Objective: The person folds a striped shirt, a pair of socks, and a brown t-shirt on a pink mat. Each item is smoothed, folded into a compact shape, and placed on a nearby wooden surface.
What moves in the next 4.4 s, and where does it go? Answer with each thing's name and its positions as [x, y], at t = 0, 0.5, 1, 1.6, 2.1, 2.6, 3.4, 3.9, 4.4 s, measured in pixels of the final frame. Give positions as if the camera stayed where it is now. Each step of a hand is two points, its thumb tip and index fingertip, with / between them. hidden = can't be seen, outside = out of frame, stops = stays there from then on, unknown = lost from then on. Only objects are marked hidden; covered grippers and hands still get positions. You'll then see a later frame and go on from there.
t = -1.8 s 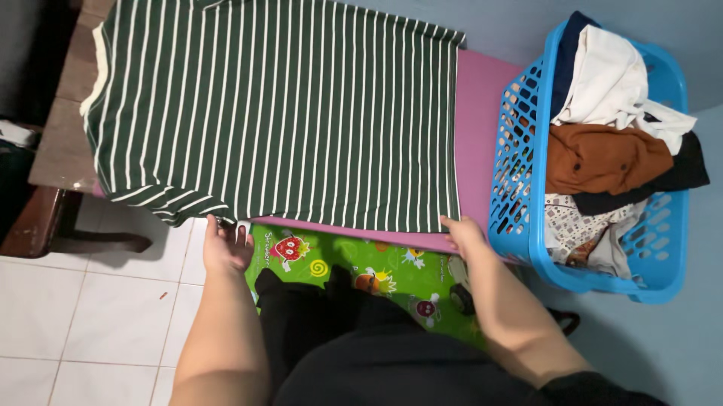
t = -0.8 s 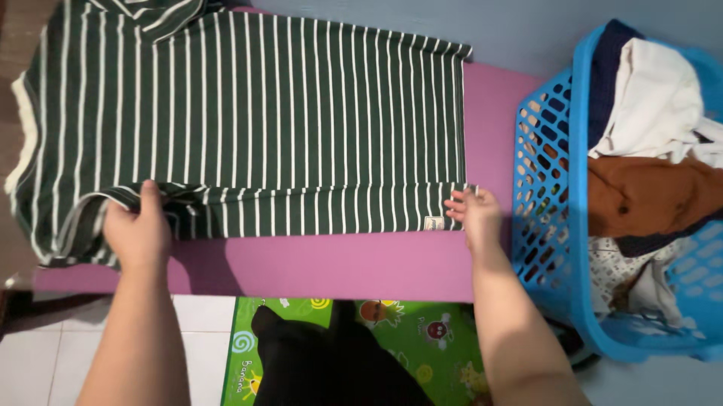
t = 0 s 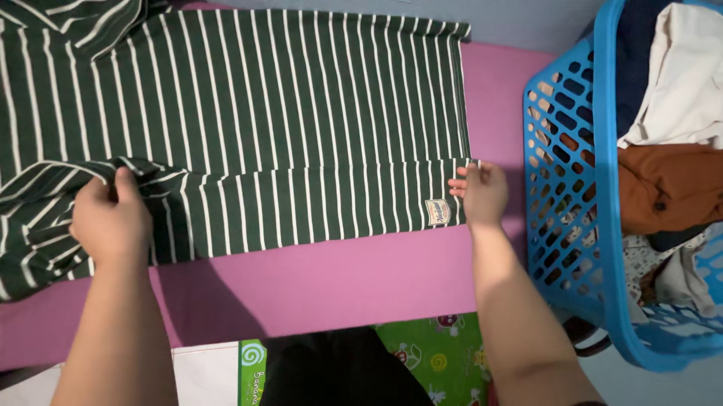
green and white striped t-shirt: [224, 141] [236, 133] [225, 137] [171, 164] [108, 172] [121, 167] [120, 169] [101, 170] [93, 166]
left hand: [122, 176]/[124, 199] [95, 179]/[93, 191] [232, 215]/[188, 178] [41, 290]/outside [49, 290]/outside [48, 292]/outside [48, 291]/outside [53, 291]/outside [64, 288]/[13, 292]
right hand: [473, 166]/[472, 164] [477, 170]/[491, 157] [388, 203]/[412, 162] [220, 200]/[221, 167] outside outside/[23, 115] [17, 123]/[8, 88] outside outside

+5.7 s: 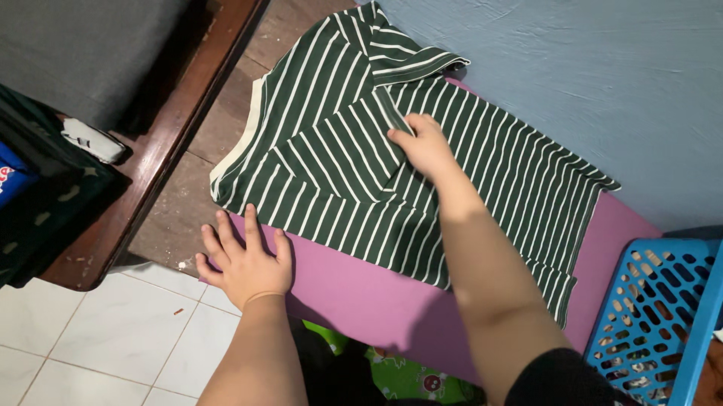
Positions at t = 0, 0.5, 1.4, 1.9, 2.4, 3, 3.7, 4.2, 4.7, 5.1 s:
green and white striped t-shirt: [412, 180] [410, 180] [420, 181] [410, 175] [421, 179] [424, 156] [414, 159] [428, 156] [439, 163] [463, 175]
left hand: [278, 232]/[251, 207] [279, 234]/[251, 208] [283, 233]/[255, 207] [280, 231]/[252, 205] [293, 209]/[269, 192] [398, 148]/[375, 112] [397, 148]/[375, 113] [405, 148]/[397, 114] [475, 72]/[489, 57] [436, 70]/[427, 70]
right hand: [390, 132]/[398, 128] [393, 134]/[417, 119] [382, 131]/[407, 108] [406, 213]/[432, 180] [412, 211]/[440, 176] [420, 193]/[439, 166] [464, 96]/[473, 85] [548, 138]/[554, 126] [609, 187]/[608, 180] [617, 224]/[622, 216]

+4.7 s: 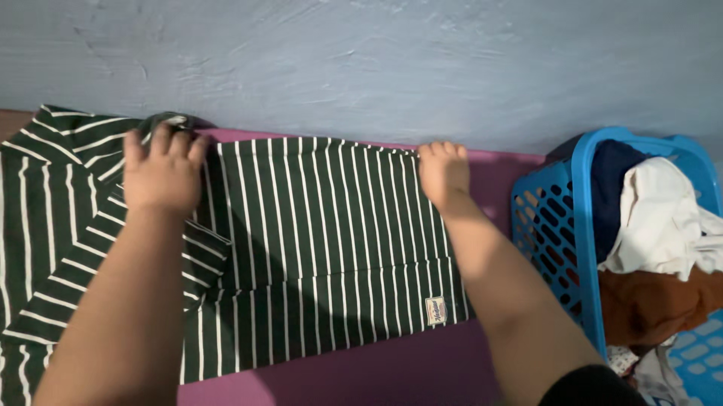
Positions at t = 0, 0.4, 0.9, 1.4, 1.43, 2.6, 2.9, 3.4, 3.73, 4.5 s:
green and white striped t-shirt: [220, 259] [237, 266] [246, 283] [253, 283] [254, 284] [281, 285] [248, 297] [225, 311] [204, 326] [213, 323]
left hand: [190, 158]/[204, 130] [136, 189]/[132, 191] [165, 314]/[163, 309] [180, 318]/[170, 317] [179, 317]/[168, 318] [287, 256]/[257, 222] [263, 277]/[249, 257] [125, 397]/outside outside outside
right hand: [425, 160]/[421, 154] [451, 193]/[448, 183] [470, 241]/[465, 237] [471, 266]/[467, 260] [472, 266]/[468, 260] [429, 230]/[449, 198] [428, 228]/[442, 197] [257, 279]/[251, 261] [104, 359]/[115, 331] [172, 268]/[179, 264]

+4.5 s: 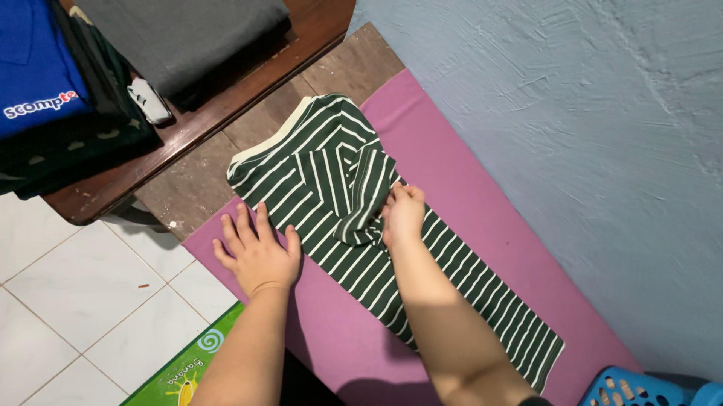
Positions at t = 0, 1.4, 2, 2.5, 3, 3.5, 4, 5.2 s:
left hand: [290, 228]/[260, 204] [276, 247]/[265, 247] [279, 282]/[272, 281] [278, 283]/[271, 281] [278, 263]/[271, 264] [286, 270]/[273, 276] [266, 232]/[254, 245] [274, 217]/[270, 192]
right hand: [398, 179]/[401, 180] [321, 221]/[322, 206] [290, 160]/[307, 110] [341, 123]/[349, 88] [308, 295]/[316, 261] [356, 271]/[349, 258] [361, 270]/[361, 260] [372, 247]/[395, 210]

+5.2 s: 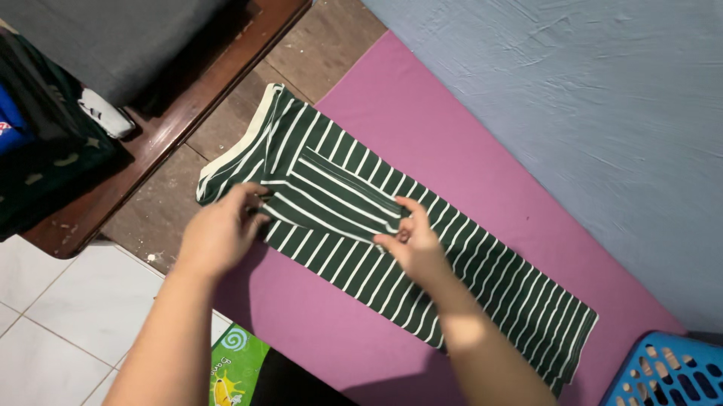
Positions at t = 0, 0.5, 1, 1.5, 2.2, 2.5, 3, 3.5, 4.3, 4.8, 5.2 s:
green and white striped t-shirt: [378, 231] [378, 239] [374, 235] [377, 231] [414, 239] [422, 244] [430, 249] [423, 246] [421, 246] [425, 255] [436, 258]
left hand: [267, 217]/[260, 191] [284, 213]/[260, 193] [269, 205]/[265, 204] [265, 199]/[255, 201] [387, 223]/[383, 203] [427, 232]/[421, 193] [425, 232]/[418, 198] [423, 228]/[417, 190] [405, 230]/[417, 208] [445, 249]/[434, 205] [523, 341]/[538, 304]
right hand: [374, 239]/[397, 197] [357, 162]/[361, 152] [300, 103]/[300, 97] [350, 154]/[350, 145] [504, 320]/[519, 316] [569, 347]/[591, 359] [570, 343]/[577, 365] [577, 347]/[583, 358] [453, 295]/[450, 288] [485, 320]/[506, 296] [563, 355]/[588, 364]

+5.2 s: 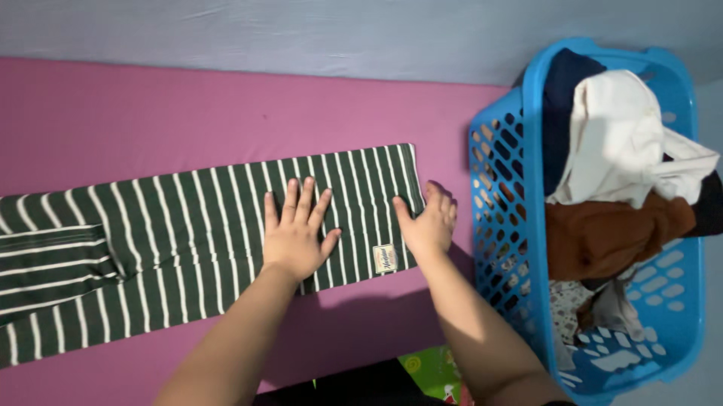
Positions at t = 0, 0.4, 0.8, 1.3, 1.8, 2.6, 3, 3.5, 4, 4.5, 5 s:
green and white striped t-shirt: [175, 248] [192, 239] [180, 247] [83, 268] [62, 276] [63, 296] [80, 290] [46, 318] outside outside outside
left hand: [338, 231]/[325, 188] [351, 226]/[342, 184] [347, 225]/[335, 190] [211, 223]/[249, 227] [144, 260]/[144, 243] [90, 302]/[48, 300] [139, 297]/[97, 269] [126, 319]/[119, 285] outside outside outside
right hand: [398, 201]/[428, 186] [398, 202]/[420, 198] [397, 194]/[408, 186] [247, 268]/[258, 220] [214, 280]/[215, 231] [196, 301]/[187, 247] [258, 248]/[284, 225] [78, 295]/[78, 256] outside [10, 338]/outside outside

